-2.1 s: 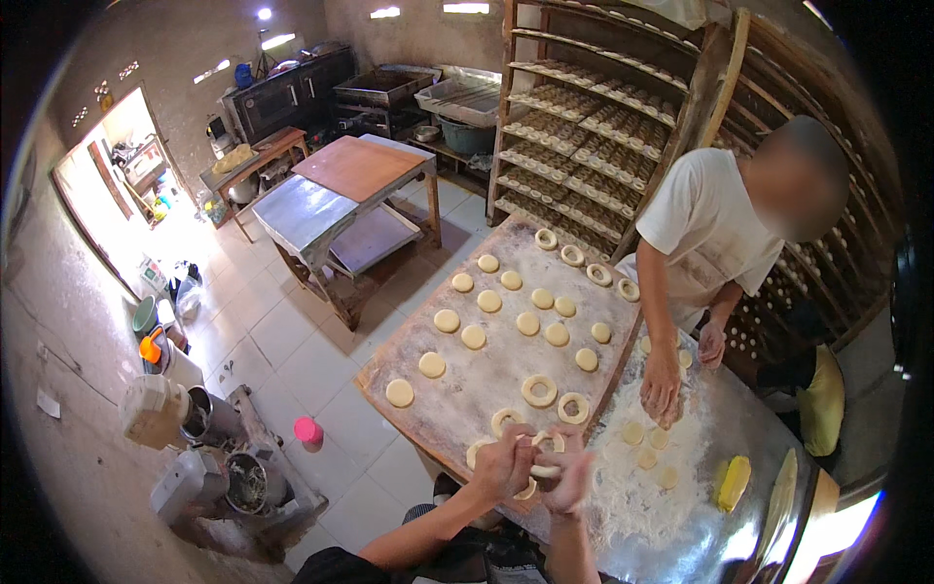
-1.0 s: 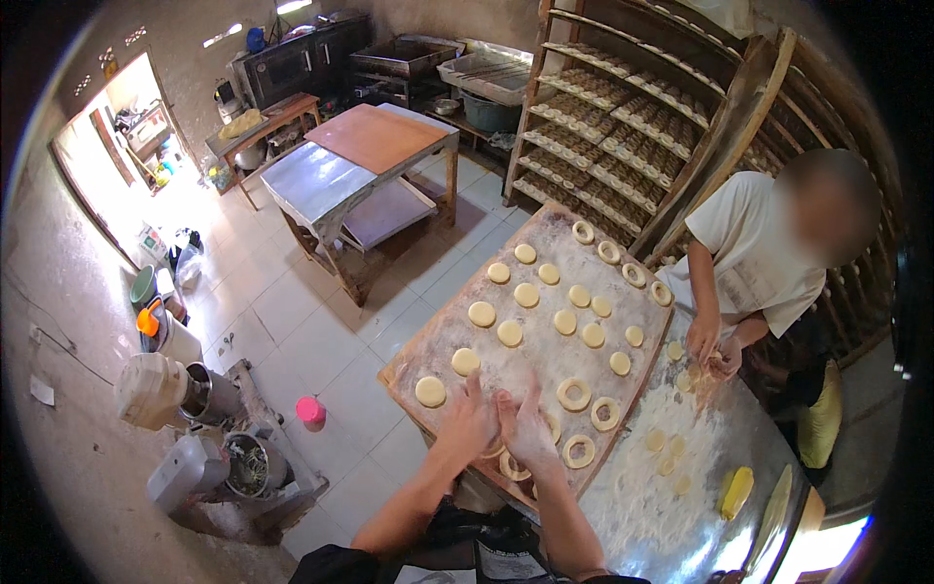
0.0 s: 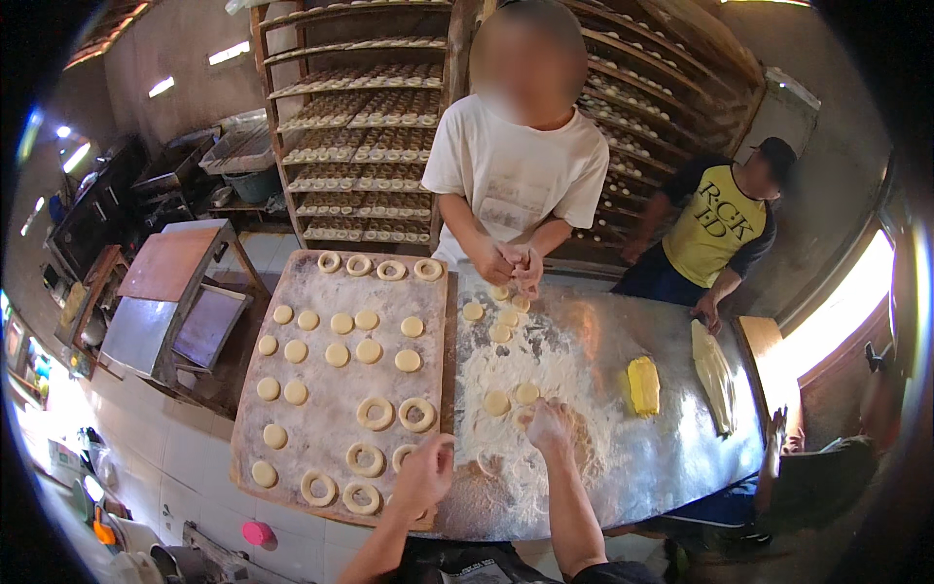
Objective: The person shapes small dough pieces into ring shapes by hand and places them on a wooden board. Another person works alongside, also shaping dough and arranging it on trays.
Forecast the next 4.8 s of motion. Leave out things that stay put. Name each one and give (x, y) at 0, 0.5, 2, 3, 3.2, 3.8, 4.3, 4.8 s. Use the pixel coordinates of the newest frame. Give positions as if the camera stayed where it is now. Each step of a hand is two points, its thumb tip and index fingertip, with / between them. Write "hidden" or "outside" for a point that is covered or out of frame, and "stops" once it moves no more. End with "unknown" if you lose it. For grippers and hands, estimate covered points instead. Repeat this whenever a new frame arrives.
dough piece: (527, 419) (508, 443) (353, 445) (326, 446) stops
dough piece: (563, 423) (563, 423) (563, 423) (563, 423) (563, 423) (525, 435) (465, 451) (394, 451)
left hand: (449, 455)/(447, 440) (505, 455)/(495, 442) (330, 433)/(326, 415) (330, 452)/(305, 421) (321, 447)/(292, 418) (504, 446)/(494, 434) (468, 457)/(456, 444) (377, 440)/(371, 423)
right hand: (528, 416)/(537, 407) (507, 453)/(517, 421) (333, 440)/(337, 409) (457, 416)/(474, 389) (525, 437)/(537, 422) (532, 432)/(539, 416) (472, 434)/(480, 401) (393, 430)/(384, 403)

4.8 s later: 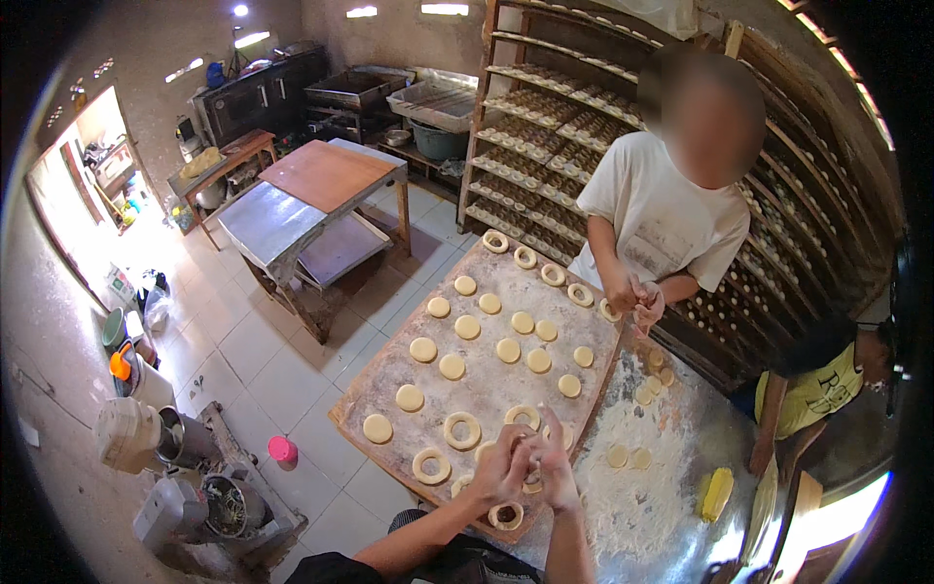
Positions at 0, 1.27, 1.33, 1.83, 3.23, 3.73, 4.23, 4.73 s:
dough piece: (531, 464) (512, 394) (512, 395) (491, 401) stops
dough piece: (452, 366) (452, 366) (452, 366) (452, 366) (640, 498) (607, 462) (552, 443) (477, 395)
left hand: (528, 449)/(528, 431) (511, 388)/(507, 377) (511, 384)/(507, 374) (483, 395)/(481, 353) (633, 501)/(628, 493) (593, 465)/(606, 445) (541, 428)/(538, 419) (476, 380)/(477, 384)
right hand: (555, 448)/(546, 417) (514, 389)/(518, 365) (521, 378)/(520, 364) (494, 400)/(523, 361) (628, 501)/(639, 493) (601, 454)/(609, 427) (568, 421)/(539, 414) (486, 390)/(489, 361)

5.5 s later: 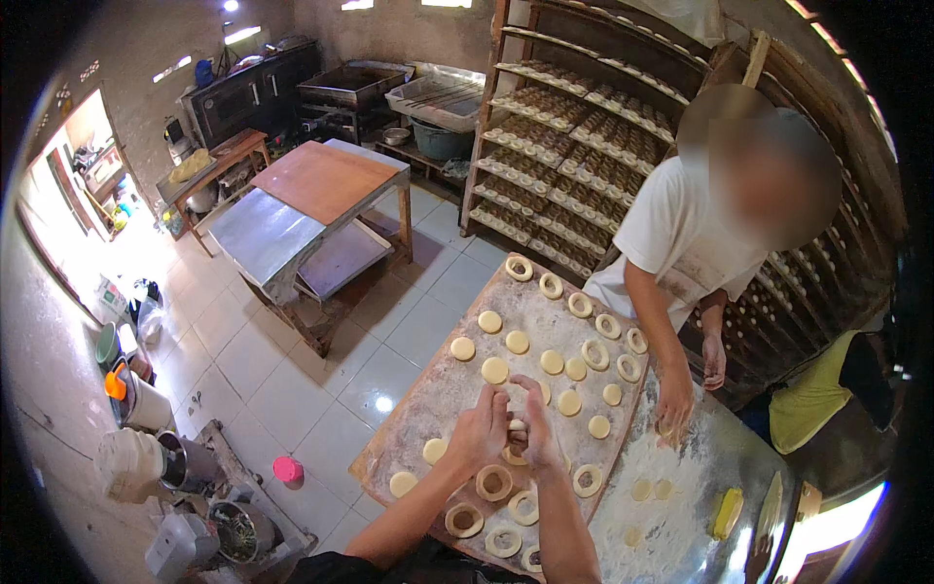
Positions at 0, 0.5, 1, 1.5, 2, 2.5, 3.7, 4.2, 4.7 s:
dough piece: (517, 426) (484, 422) stops
dough piece: (632, 536) (632, 536) (630, 533) (628, 530) (648, 543) (632, 544) (489, 429) (441, 405) (439, 402)
left hand: (504, 400)/(499, 398) (476, 417)/(464, 386) (471, 410)/(459, 381) (618, 532)/(613, 518) (639, 549)/(634, 536) (620, 538)/(625, 510) (473, 410)/(471, 403) (435, 355)/(416, 343) (412, 435)/(397, 413)
right hand: (521, 394)/(512, 377) (486, 413)/(495, 399) (617, 488)/(624, 480) (619, 538)/(629, 529) (638, 529)/(659, 510) (650, 523)/(632, 497) (483, 408)/(494, 379) (453, 360)/(484, 335) (441, 443)/(450, 422)

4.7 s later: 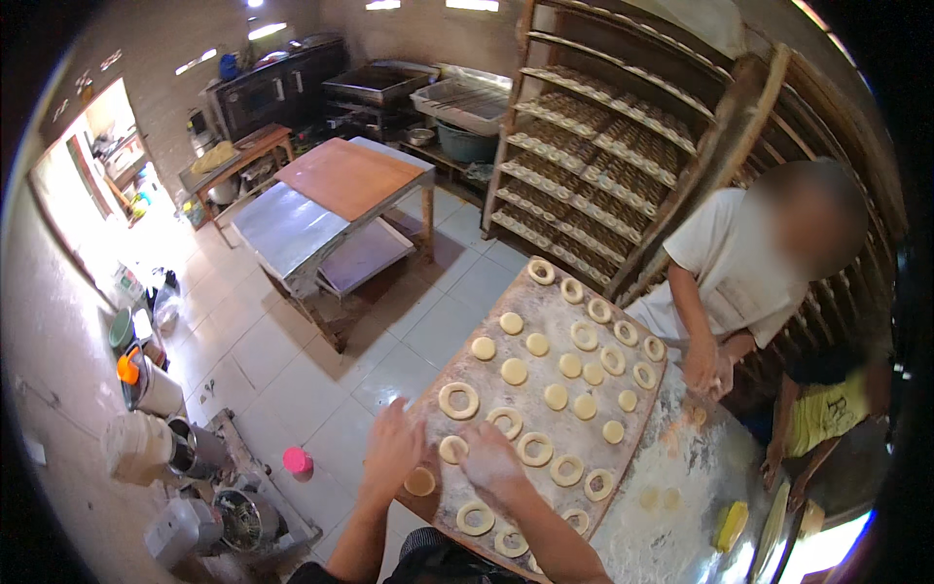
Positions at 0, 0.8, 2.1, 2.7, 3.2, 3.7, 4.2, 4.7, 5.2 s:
dough piece: (452, 450) (648, 526) (581, 535) (517, 488) (491, 452) (481, 453) (472, 454) stops
dough piece: (419, 480) (628, 536) (628, 532) (628, 532) (628, 532) (628, 532) (638, 537) (647, 535) (614, 536)
left hand: (429, 431)/(415, 409) (607, 535)/(616, 524) (577, 529)/(577, 515) (497, 465)/(499, 461) (489, 421)/(476, 401) (505, 460)/(495, 434) (630, 544)/(620, 535) (634, 532)/(649, 523) (605, 529)/(601, 509)
right hand: (457, 441)/(467, 420) (643, 528)/(650, 519) (592, 535)/(590, 494) (514, 467)/(519, 437) (503, 432)/(520, 413) (629, 530)/(641, 523) (635, 542)/(650, 527) (647, 531)/(660, 503) (615, 532)/(605, 498)

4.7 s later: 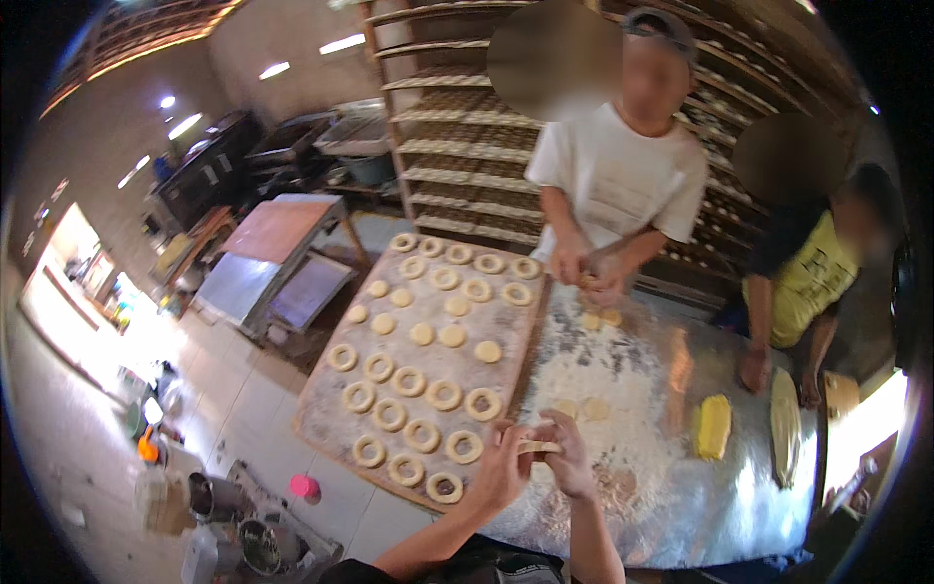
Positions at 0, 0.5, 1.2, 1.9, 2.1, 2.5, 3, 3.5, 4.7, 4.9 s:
dough piece: (537, 445) (470, 442) (325, 393) stops
dough piece: (566, 410) (566, 410) (566, 410) (566, 410) (566, 410) (566, 410) (552, 426) (540, 431) (333, 425) (333, 422)
left hand: (525, 445)/(528, 429) (460, 435)/(454, 416) (332, 382)/(334, 377) (323, 357)/(313, 352) (328, 382)/(312, 367) (345, 389)/(344, 378) (539, 434)/(535, 419) (530, 444)/(534, 416) (340, 413)/(345, 415) (332, 405)/(337, 405)
right hand: (541, 442)/(555, 410) (472, 438)/(470, 409) (334, 384)/(338, 361) (329, 346)/(355, 325) (347, 368)/(363, 337) (492, 415)/(498, 405) (555, 428)/(569, 418) (542, 437)/(551, 396) (333, 425)/(340, 411) (332, 418)/(338, 410)

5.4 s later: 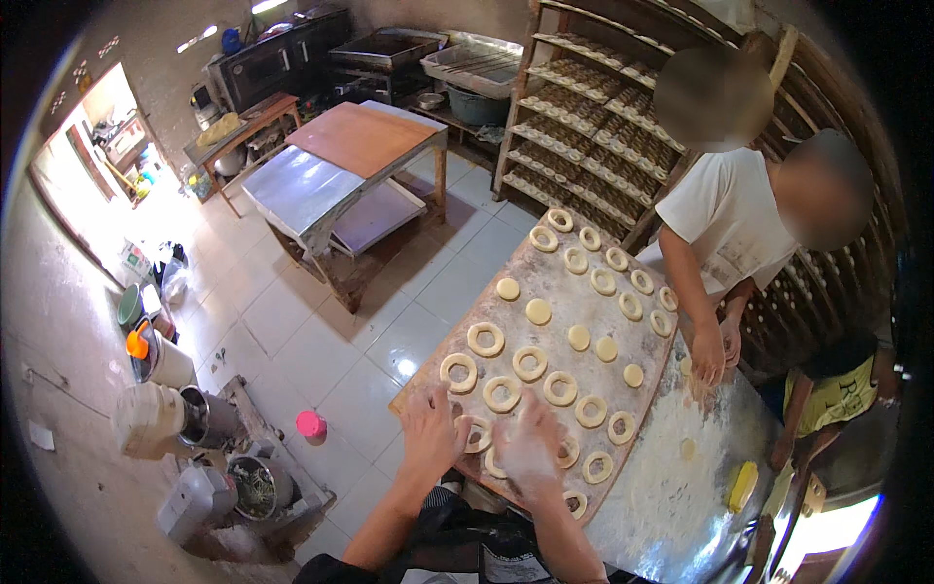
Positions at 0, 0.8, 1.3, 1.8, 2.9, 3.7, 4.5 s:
dough piece: (686, 448) (680, 447) (681, 486) (638, 486) (444, 417) (433, 409) (432, 412)
left hand: (468, 421)/(446, 386) (533, 442)/(524, 409) (676, 495)/(669, 482) (633, 484)/(640, 460) (444, 401)/(445, 395) (432, 414)/(402, 382) (484, 496)/(495, 475)
right hand: (495, 428)/(527, 391) (688, 451)/(699, 446) (675, 493)/(691, 477) (652, 483)/(645, 455) (446, 412)/(446, 379) (443, 413)/(465, 372) (513, 494)/(508, 472)

